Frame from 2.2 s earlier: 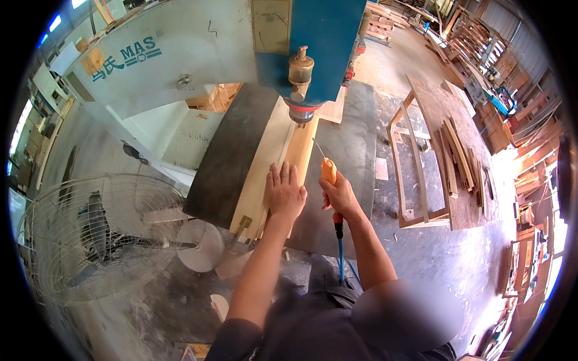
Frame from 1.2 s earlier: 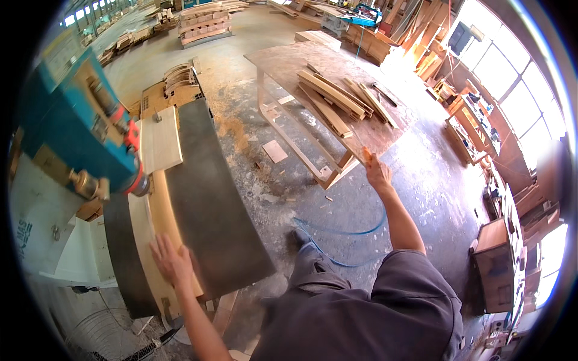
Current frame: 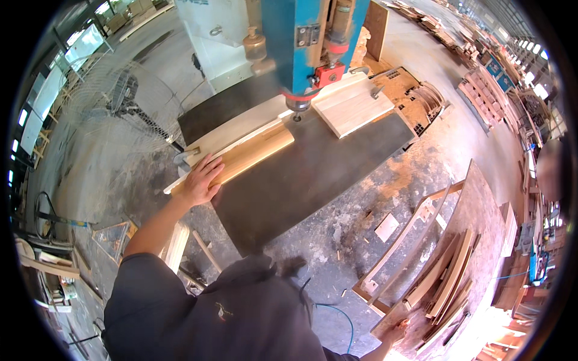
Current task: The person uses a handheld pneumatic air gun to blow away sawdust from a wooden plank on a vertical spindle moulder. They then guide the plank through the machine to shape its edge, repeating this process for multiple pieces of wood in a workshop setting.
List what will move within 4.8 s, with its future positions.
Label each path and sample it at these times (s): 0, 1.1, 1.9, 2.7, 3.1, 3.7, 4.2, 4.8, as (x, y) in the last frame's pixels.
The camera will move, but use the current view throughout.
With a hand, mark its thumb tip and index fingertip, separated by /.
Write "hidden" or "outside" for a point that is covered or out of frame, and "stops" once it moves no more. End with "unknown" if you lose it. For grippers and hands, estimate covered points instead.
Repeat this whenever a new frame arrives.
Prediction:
orange air gun: (401, 327) (407, 326) hidden hidden (409, 320) (402, 316) (383, 257) (345, 180)
curved wooden plank: (242, 158) (230, 167) (233, 163) (239, 153) (225, 143) (212, 144) (234, 155) (240, 152)
thin wooden strip: (226, 149) (253, 199) (273, 191) (414, 169) (466, 253) (463, 266) (460, 277) (460, 277)
left hand: (218, 185)/(223, 165) (245, 199)/(255, 189) (237, 175)/(234, 159) (233, 166)/(225, 151) (213, 159)/(199, 149) (204, 157)/(197, 149) (233, 165)/(223, 151) (237, 163)/(227, 148)
right hand: (398, 325)/(408, 321) (406, 319)/(411, 318) (303, 204)/(301, 184) (424, 222)/(428, 214) (455, 267)/(459, 267) (387, 316)/(398, 311) (376, 260)/(380, 242) (341, 187)/(348, 181)

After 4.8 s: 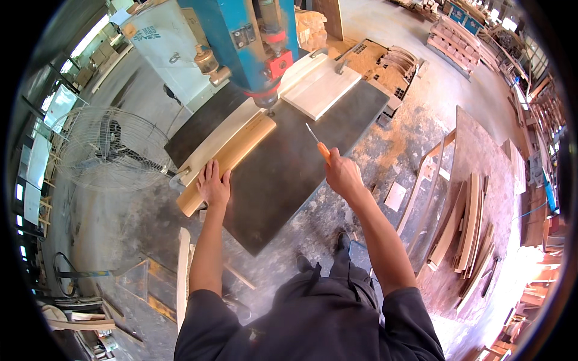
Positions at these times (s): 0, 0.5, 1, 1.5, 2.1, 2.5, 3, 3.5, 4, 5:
orange air gun: (327, 155) (415, 254) (440, 277) hidden hidden hidden hidden hidden hidden hidden
curved wooden plank: (227, 160) (239, 158) (217, 164) (228, 159) (229, 159) (229, 160) (240, 146) (244, 141) (242, 145) (241, 146)
left hand: (228, 171)/(215, 160) (230, 168)/(219, 157) (224, 170)/(215, 160) (223, 177)/(202, 174) (211, 197)/(180, 201) (208, 200)/(175, 211) (221, 183)/(186, 199) (225, 179)/(189, 193) (231, 178)/(201, 180) (227, 180)/(198, 181)
right hand: (329, 165)/(333, 157) (405, 262)/(413, 247) (434, 285)/(440, 280) (372, 186)/(369, 180) (251, 155)/(245, 147) (247, 148)/(246, 145) (259, 138)/(257, 131) (266, 134)/(264, 131) (295, 116)/(287, 105) (290, 115)/(281, 105)

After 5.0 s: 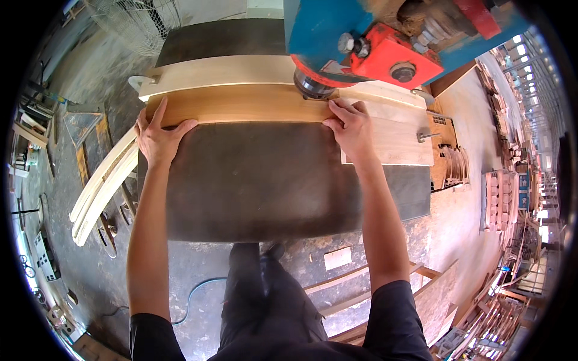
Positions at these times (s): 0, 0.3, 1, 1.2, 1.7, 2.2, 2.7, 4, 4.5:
curved wooden plank: (237, 104) (238, 104) (239, 108) (240, 108) (239, 108) (239, 109) (240, 110) (239, 112) (236, 125)
left hand: (193, 124)/(164, 98) (192, 125)/(164, 99) (193, 127)/(164, 102) (193, 128)/(164, 103) (193, 129)/(164, 103) (193, 130)/(163, 105) (194, 131)/(164, 105) (193, 133)/(163, 107) (194, 145)/(163, 119)
right hand: (327, 122)/(330, 102) (326, 122)/(330, 104) (327, 125)/(330, 107) (327, 126)/(330, 108) (327, 127)/(330, 108) (326, 128)/(330, 109) (327, 129)/(330, 111) (327, 130)/(330, 112) (328, 141)/(330, 124)

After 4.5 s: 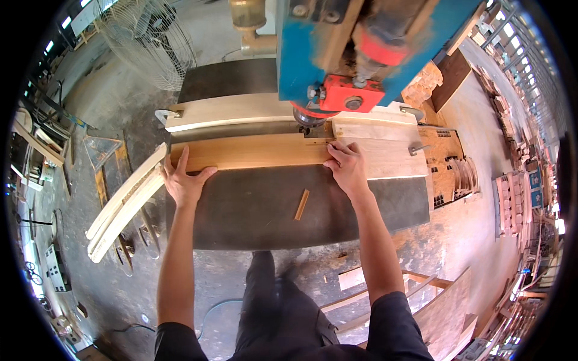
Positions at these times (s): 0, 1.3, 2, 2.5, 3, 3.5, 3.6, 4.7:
curved wooden plank: (249, 152) (272, 245) (306, 318) outside outside outside stops
curved wooden plank: hidden outside outside outside outside outside outside (224, 231)
left hand: (213, 169)/(186, 146) (223, 227)/(223, 208) (268, 310)/(286, 314) outside (284, 310)/(288, 308) (254, 287)/(257, 285) (251, 286)/(254, 284) (195, 237)/(206, 213)
right hand: (328, 162)/(329, 147) (345, 266)/(376, 251) (351, 351)/(352, 339) outside outside outside outside (253, 344)/(262, 345)

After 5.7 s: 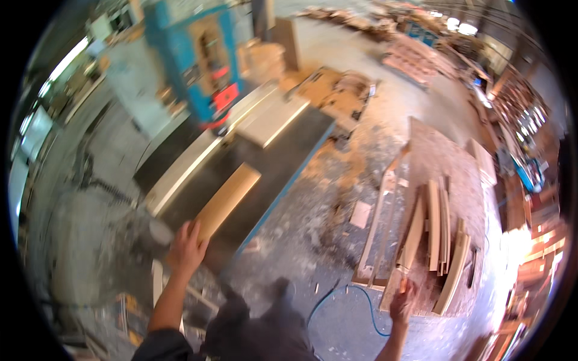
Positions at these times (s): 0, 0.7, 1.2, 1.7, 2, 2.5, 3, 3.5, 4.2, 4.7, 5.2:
orange air gun: (404, 287) (242, 217) (229, 210) (212, 198) (209, 192) (210, 193) (211, 190) (213, 188) (218, 185) (219, 182) (223, 178)
curved wooden plank: (221, 206) (182, 199) (173, 189) (170, 187) (170, 186) (171, 185) (172, 180) (181, 181) (177, 176) (180, 175) (184, 173)
left hand: (202, 242)/(193, 224) (190, 219)/(181, 203) (182, 214)/(172, 199) (164, 245)/(167, 222) (161, 239)/(167, 221) stops
right hand: (397, 287)/(405, 275) (234, 215)/(237, 215) (223, 204)/(223, 202) (205, 194)/(207, 192) (200, 189)/(202, 187) (202, 191)/(203, 190) (203, 190)/(204, 189) (206, 188)/(207, 187) (210, 185)/(211, 185) (212, 182)/(212, 183) (215, 179)/(214, 180)

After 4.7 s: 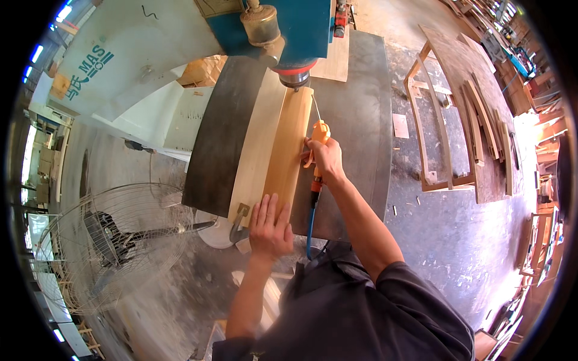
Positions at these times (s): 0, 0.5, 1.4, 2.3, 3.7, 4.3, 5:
orange air gun: (320, 139) (319, 133) (317, 123) (318, 119) (313, 137) (305, 164) (408, 181)
curved wooden plank: (288, 152) (288, 147) (290, 137) (289, 133) (285, 155) (277, 179) (280, 171)
left hand: (287, 225)/(287, 202) (288, 218)/(287, 195) (290, 207)/(289, 185) (289, 206)/(281, 176) (285, 238)/(280, 214) (273, 253)/(275, 238) (275, 242)/(256, 220)
right hand: (311, 143)/(308, 144) (310, 138)/(307, 140) (312, 130)/(306, 133) (311, 127)/(307, 128) (306, 144)/(303, 143) (299, 172)/(296, 172) (416, 198)/(410, 185)

